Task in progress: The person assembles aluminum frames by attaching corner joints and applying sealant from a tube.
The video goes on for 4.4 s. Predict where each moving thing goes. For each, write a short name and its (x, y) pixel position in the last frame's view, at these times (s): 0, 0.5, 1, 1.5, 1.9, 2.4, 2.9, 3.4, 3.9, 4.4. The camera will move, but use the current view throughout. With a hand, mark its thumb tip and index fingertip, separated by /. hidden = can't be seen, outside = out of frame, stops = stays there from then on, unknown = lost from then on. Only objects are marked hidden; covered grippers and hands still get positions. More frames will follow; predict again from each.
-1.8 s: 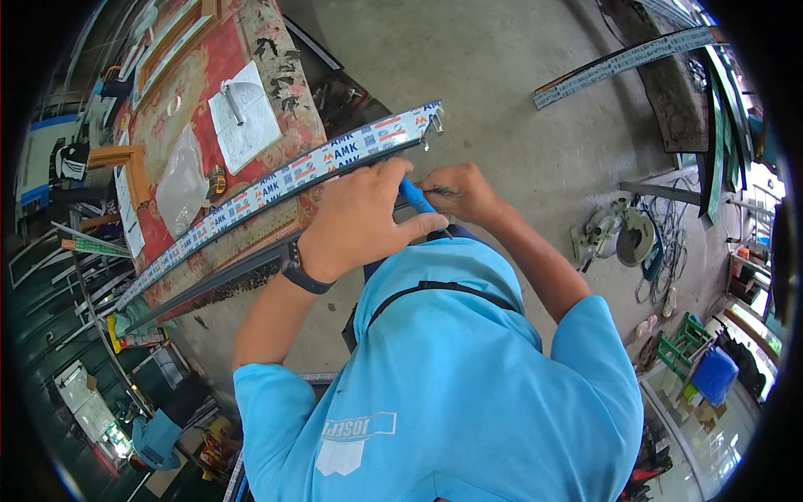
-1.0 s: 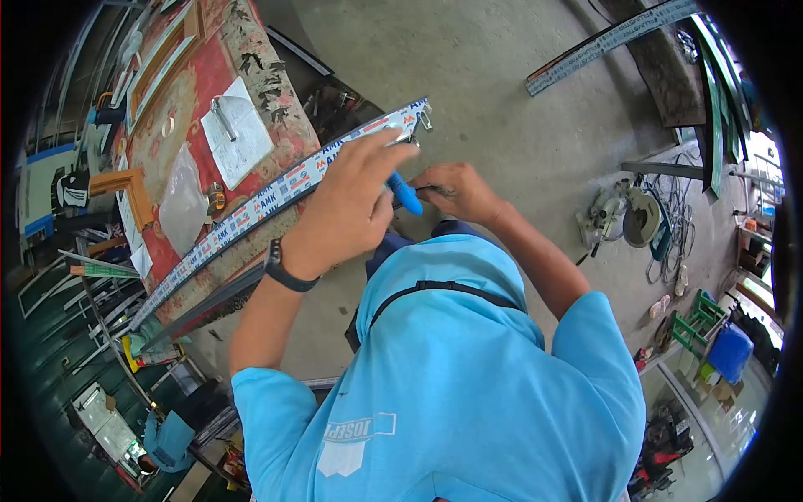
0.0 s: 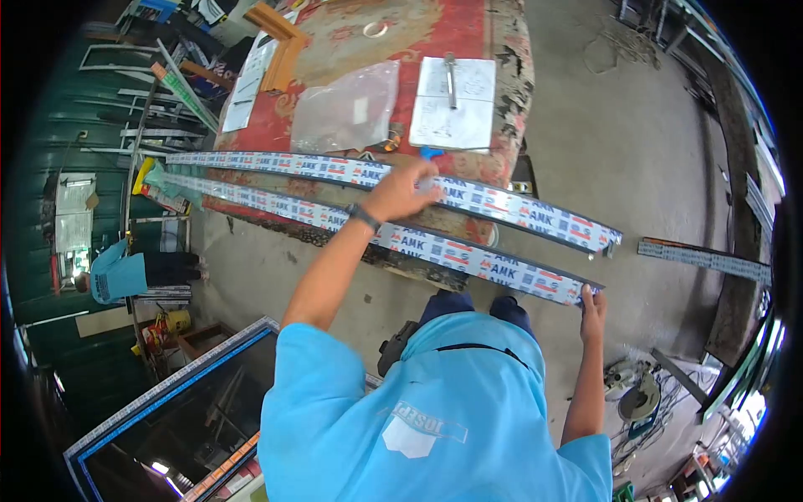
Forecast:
aluminum profile with AMK film: (383, 235) (359, 223) (307, 223) stops
aluminum profile with AMK film: (374, 174) (374, 174) (383, 188) (395, 221) (410, 175) (393, 230) (336, 198) stops
left hand: (438, 193)/(428, 171) (374, 136)/(363, 126) (327, 133)/(319, 131) (322, 190)/(332, 160) (315, 159)/(323, 129) (364, 178)/(367, 170) (442, 188)/(442, 189) (363, 101)/(364, 107) (385, 110)/(381, 116) (357, 100)/(356, 103)
right hand: (585, 287)/(582, 282) (582, 274)/(579, 278) (459, 215)/(468, 192) (487, 236)/(486, 196) (495, 175)/(490, 134) (475, 250)/(480, 214) (474, 249)/(480, 211) (469, 216)/(472, 184) (393, 99)/(397, 97) (395, 104)/(401, 91)

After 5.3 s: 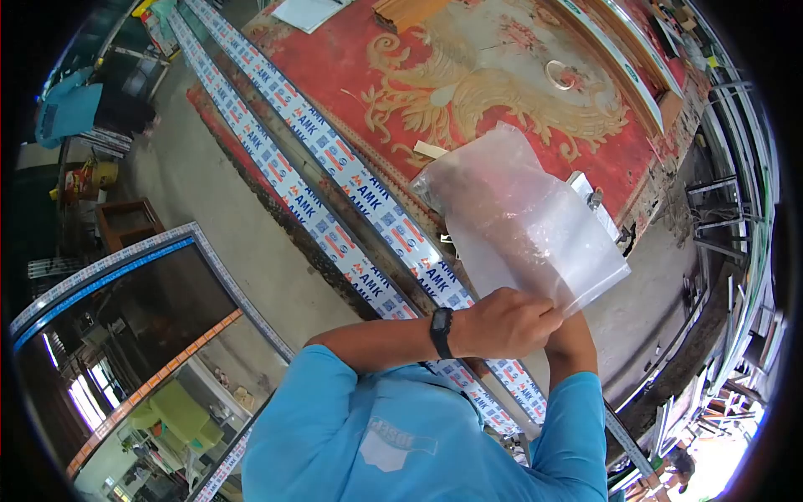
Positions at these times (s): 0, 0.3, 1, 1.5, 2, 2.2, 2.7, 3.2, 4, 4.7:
clear plastic bag: (521, 220) (521, 223) (521, 224) (521, 223) (520, 222) (521, 221) (519, 219) (524, 219) (523, 216) (491, 165)
left hand: (545, 330)/(543, 322) (543, 332)/(538, 325) (544, 329)/(539, 323) (548, 329)/(542, 324) (547, 329)/(543, 322) (549, 328)/(544, 323) (550, 327)/(545, 320) (557, 322)/(548, 317) (555, 317)/(548, 310) (442, 103)/(432, 96)
right hand: (451, 197)/(436, 181) (491, 189)/(480, 174) (477, 180)/(478, 169) (501, 193)/(492, 186) (502, 175)/(503, 170) (488, 173)/(498, 165) (495, 177)/(500, 170) (507, 183)/(508, 179) (510, 180)/(507, 180) (551, 319)/(543, 318)

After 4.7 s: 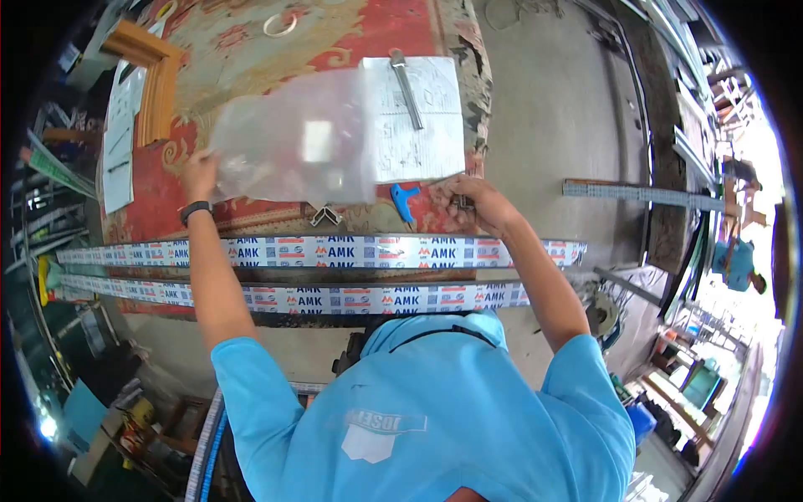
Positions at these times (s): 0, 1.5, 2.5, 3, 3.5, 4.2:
aluminum profile with AMK film: (320, 300) (463, 322) (468, 327) (466, 325) stops
clear plastic bag: (296, 138) (279, 130) stops
small metal corner joint: (462, 201) (587, 306) (577, 298) stops
left hand: (221, 149)/(216, 151) (516, 309)/(549, 282) (523, 320)/(537, 289) stops
right hand: (449, 185)/(442, 192) (584, 300)/(580, 299) (568, 293)/(565, 287) stops

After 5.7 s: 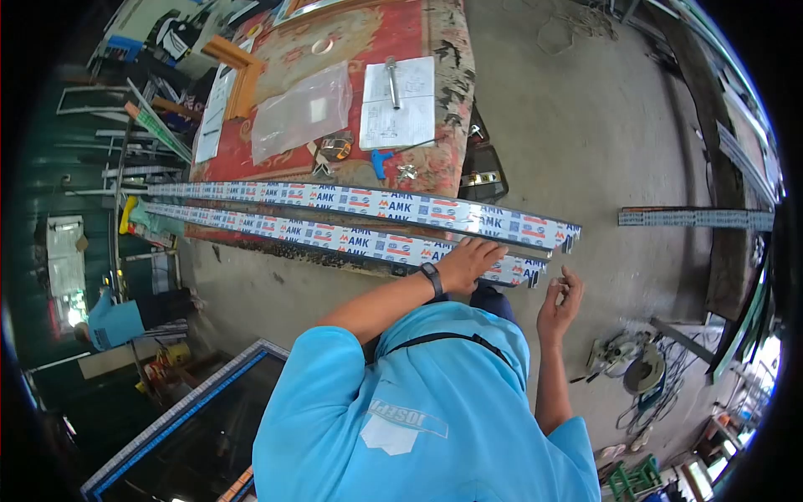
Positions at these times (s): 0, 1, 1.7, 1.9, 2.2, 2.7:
aluminum profile with AMK film: (339, 238) (305, 231) (404, 253) (388, 257) stops
small metal corner joint: (547, 255) (530, 252) (545, 263) (543, 278) stops
left hand: (474, 283)/(504, 251) (431, 232)/(432, 228) (494, 286)/(526, 257) (491, 295)/(524, 268) stops
right hand: (555, 282)/(563, 270) (471, 274)/(470, 265) (560, 312)/(556, 306) (553, 314)/(552, 305) (530, 322)/(530, 311) (525, 315)/(525, 308)

